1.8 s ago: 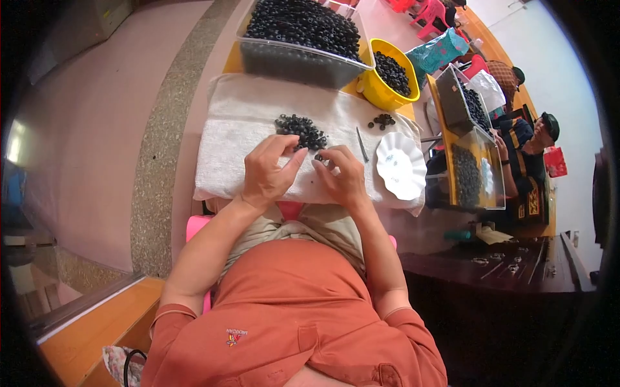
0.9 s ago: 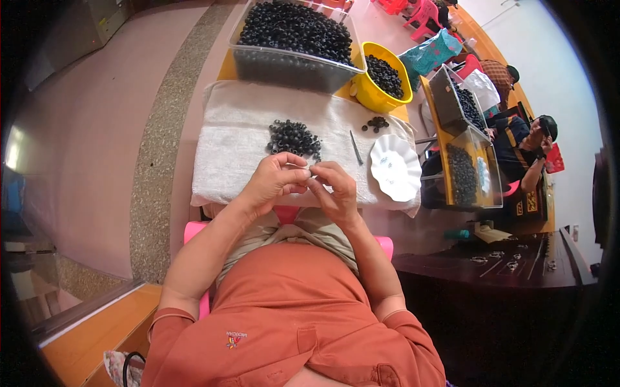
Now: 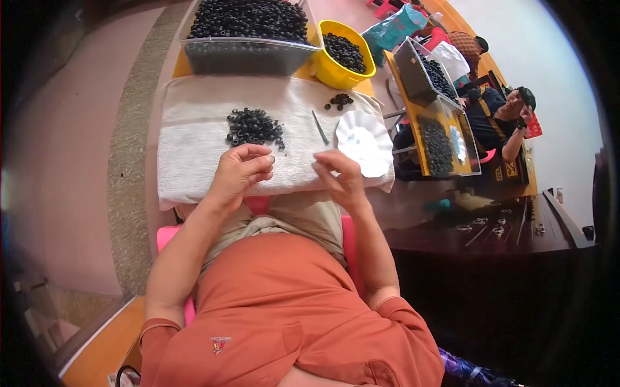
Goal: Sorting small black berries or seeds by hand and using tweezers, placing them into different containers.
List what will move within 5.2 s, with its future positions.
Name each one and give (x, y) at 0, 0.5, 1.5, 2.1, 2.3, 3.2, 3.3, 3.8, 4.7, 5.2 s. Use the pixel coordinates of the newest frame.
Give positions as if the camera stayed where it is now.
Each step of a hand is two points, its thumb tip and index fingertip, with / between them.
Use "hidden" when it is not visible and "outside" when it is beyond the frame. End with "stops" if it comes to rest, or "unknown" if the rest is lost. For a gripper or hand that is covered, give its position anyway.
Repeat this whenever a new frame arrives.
tiny white disc: hidden hidden hidden hidden hidden (356, 155) (357, 153) (371, 142) (294, 180) (292, 175)
left hand: (269, 157)/(269, 153) (270, 157)/(271, 153) (272, 160)/(272, 155) (273, 160)/(273, 155) (273, 161)/(273, 156) (273, 161)/(272, 156) (273, 162)/(272, 157) (272, 161)/(272, 157) (293, 185)/(290, 180) (290, 181)/(286, 178)
right hand: (315, 167)/(315, 157) (374, 155)/(375, 148) (359, 155)/(358, 151) (361, 154)/(359, 153) (361, 156)/(360, 153) (365, 157)/(361, 155) (363, 156)/(361, 154) (371, 142)/(370, 143) (298, 181)/(299, 184) (297, 185)/(294, 181)

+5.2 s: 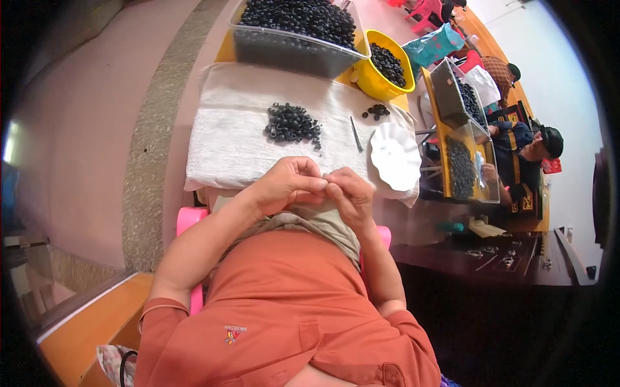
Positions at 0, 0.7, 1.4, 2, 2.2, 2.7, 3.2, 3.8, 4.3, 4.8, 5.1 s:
small black cap: (317, 146) (317, 143) (324, 147) (324, 149) (326, 149) (326, 149) (325, 150) (326, 151) (324, 152) (324, 156) (324, 160)
left hand: (322, 182)/(318, 178) (321, 175)/(320, 171) (320, 172)/(317, 168) (318, 169)/(314, 166) (319, 169)/(315, 166) (317, 168)/(314, 164) stops
right hand: (328, 186)/(326, 182) (319, 150)/(322, 142) (329, 148)/(331, 144) (330, 151)/(330, 145) (330, 151)/(330, 150) (329, 152)/(327, 148) (331, 147)/(326, 142) (329, 152)/(329, 148) (327, 155)/(328, 151) (327, 159)/(327, 153) (327, 162)/(327, 157)

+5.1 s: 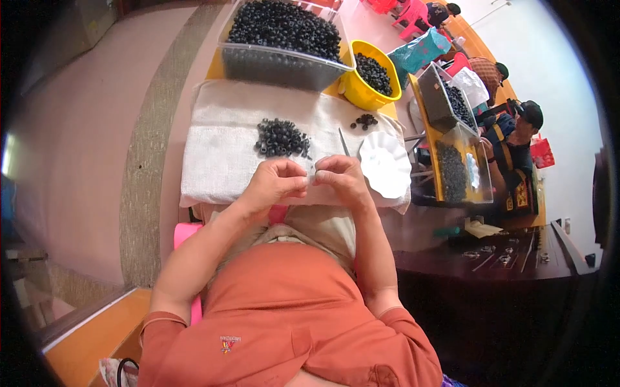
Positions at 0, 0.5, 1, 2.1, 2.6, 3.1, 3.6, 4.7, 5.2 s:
small black cap: (315, 172) (312, 177) (311, 178) (311, 178) (309, 176) (304, 169) stops
left hand: (305, 181)/(304, 177) (308, 183)/(308, 179) (307, 182)/(306, 178) (308, 183)/(307, 179) (308, 182)/(305, 176) (300, 169)/(297, 164) (297, 170)/(293, 163) (299, 170)/(295, 164) (300, 174)/(297, 168)
right hand: (318, 174)/(318, 169) (315, 185)/(314, 177) (315, 185)/(315, 178) (315, 182)/(311, 179) (313, 181)/(311, 178) (304, 184)/(304, 164) (301, 178)/(302, 162) (303, 176)/(307, 162) (303, 177)/(307, 165)

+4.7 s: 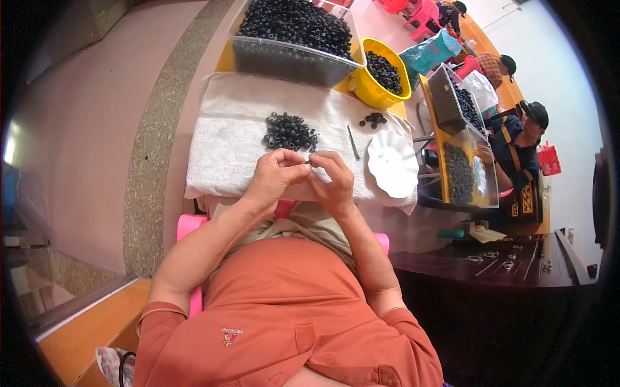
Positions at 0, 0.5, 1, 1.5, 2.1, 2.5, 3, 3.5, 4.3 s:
small black cap: (308, 162) (308, 164) (338, 152) (409, 124) hidden hidden hidden hidden hidden
small black cap: hidden hidden hidden hidden hidden (315, 144) (314, 143) (315, 141) (311, 158)
left hand: (306, 166)/(302, 160) (306, 170)/(303, 164) (309, 165)/(306, 165) (310, 169)/(307, 169) (314, 174)/(311, 173) (319, 187)/(316, 185) (320, 186)/(317, 184) (318, 183)/(316, 181) (310, 165)/(308, 161)
right hand: (310, 172)/(314, 158) (309, 173)/(314, 161) (332, 159)/(338, 145) (399, 125)/(413, 116) (367, 113)/(369, 108) (311, 151)/(313, 139) (317, 149)/(317, 139) (319, 148)/(320, 140) (317, 161)/(311, 157)

